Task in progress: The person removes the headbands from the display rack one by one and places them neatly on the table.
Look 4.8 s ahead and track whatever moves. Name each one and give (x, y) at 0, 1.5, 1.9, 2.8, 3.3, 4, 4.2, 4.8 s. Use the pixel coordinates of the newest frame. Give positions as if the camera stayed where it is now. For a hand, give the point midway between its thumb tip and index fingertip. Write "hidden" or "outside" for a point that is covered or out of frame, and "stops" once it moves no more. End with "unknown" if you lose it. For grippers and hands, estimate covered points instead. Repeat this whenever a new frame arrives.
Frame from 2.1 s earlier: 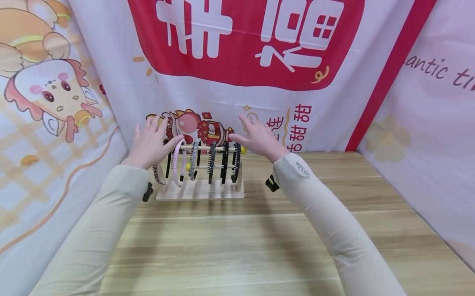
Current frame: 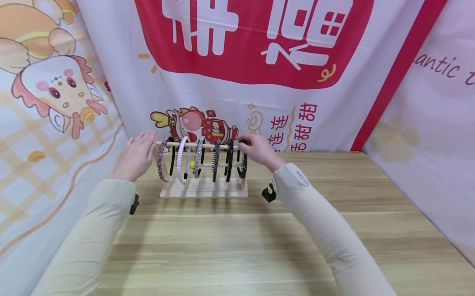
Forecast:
black toothed headband: (242, 160) (252, 152) (260, 145) (276, 144) (277, 151) (274, 166) (271, 168) (266, 170)
right hand: (233, 142) (245, 130) (258, 123) (281, 127) (283, 139) (276, 155) (275, 160) (272, 170)

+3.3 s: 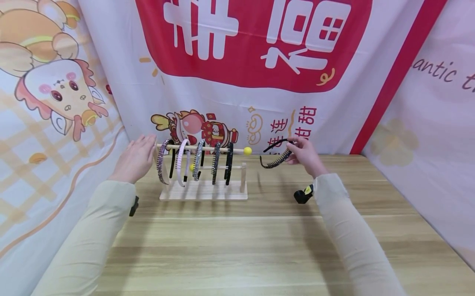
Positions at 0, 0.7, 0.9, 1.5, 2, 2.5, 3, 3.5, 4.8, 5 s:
black toothed headband: (277, 154) (274, 168) (271, 170) (266, 172) (265, 175) stops
right hand: (283, 141) (276, 158) (274, 162) (272, 172) (272, 181) (272, 184) (274, 183) (274, 169) (255, 140) (250, 139)

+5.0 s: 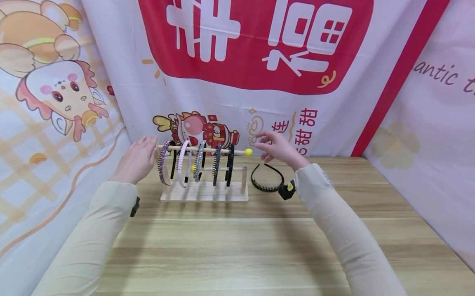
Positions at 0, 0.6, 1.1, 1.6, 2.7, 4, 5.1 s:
black toothed headband: (230, 165) (230, 165) (230, 165) (230, 165) (235, 161) (253, 139) (285, 133)
right hand: (251, 141) (238, 143) (230, 148) (225, 151) (228, 146) (253, 123) (290, 119)

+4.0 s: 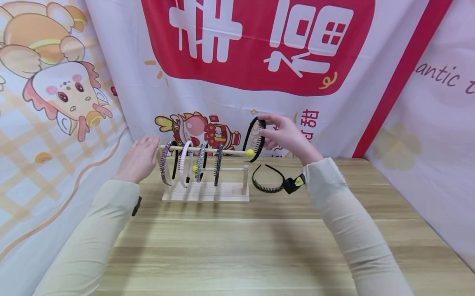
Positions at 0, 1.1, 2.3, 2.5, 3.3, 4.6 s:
black toothed headband: (255, 140) (286, 134) (308, 154) (308, 159) (308, 171) (306, 179)
right hand: (254, 124) (291, 120) (313, 144) (314, 148) (318, 168) (302, 189)

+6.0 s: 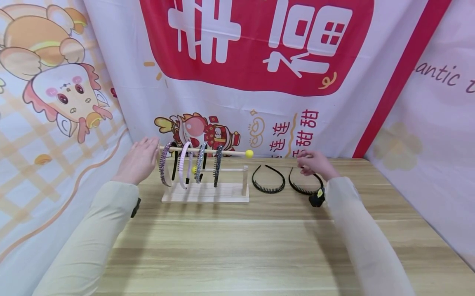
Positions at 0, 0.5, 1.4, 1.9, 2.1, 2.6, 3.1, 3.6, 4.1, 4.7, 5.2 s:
dark patterned toothed headband: (217, 166) (217, 166) (217, 166) (217, 166) (217, 166) (217, 166) (217, 167) (219, 165) (222, 158) (233, 152) (242, 149)
right hand: (292, 159) (276, 142) (245, 136) (226, 141) (221, 144) (213, 150) (209, 153) (211, 152) (216, 144) (229, 138) (239, 133)

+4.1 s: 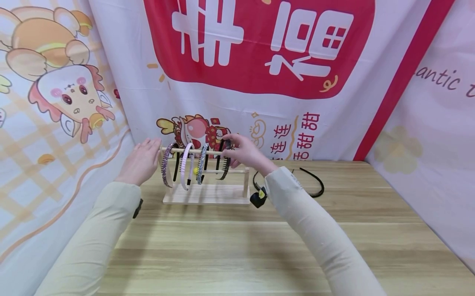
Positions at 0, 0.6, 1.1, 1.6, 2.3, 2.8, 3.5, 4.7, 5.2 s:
dark patterned toothed headband: (224, 160) (234, 154) (244, 150) (259, 144) (280, 144) (295, 143) (316, 146) (342, 166) (345, 176)
right hand: (218, 145) (231, 139) (241, 135) (257, 130) (280, 130) (296, 130) (320, 133) (347, 156) (353, 171)

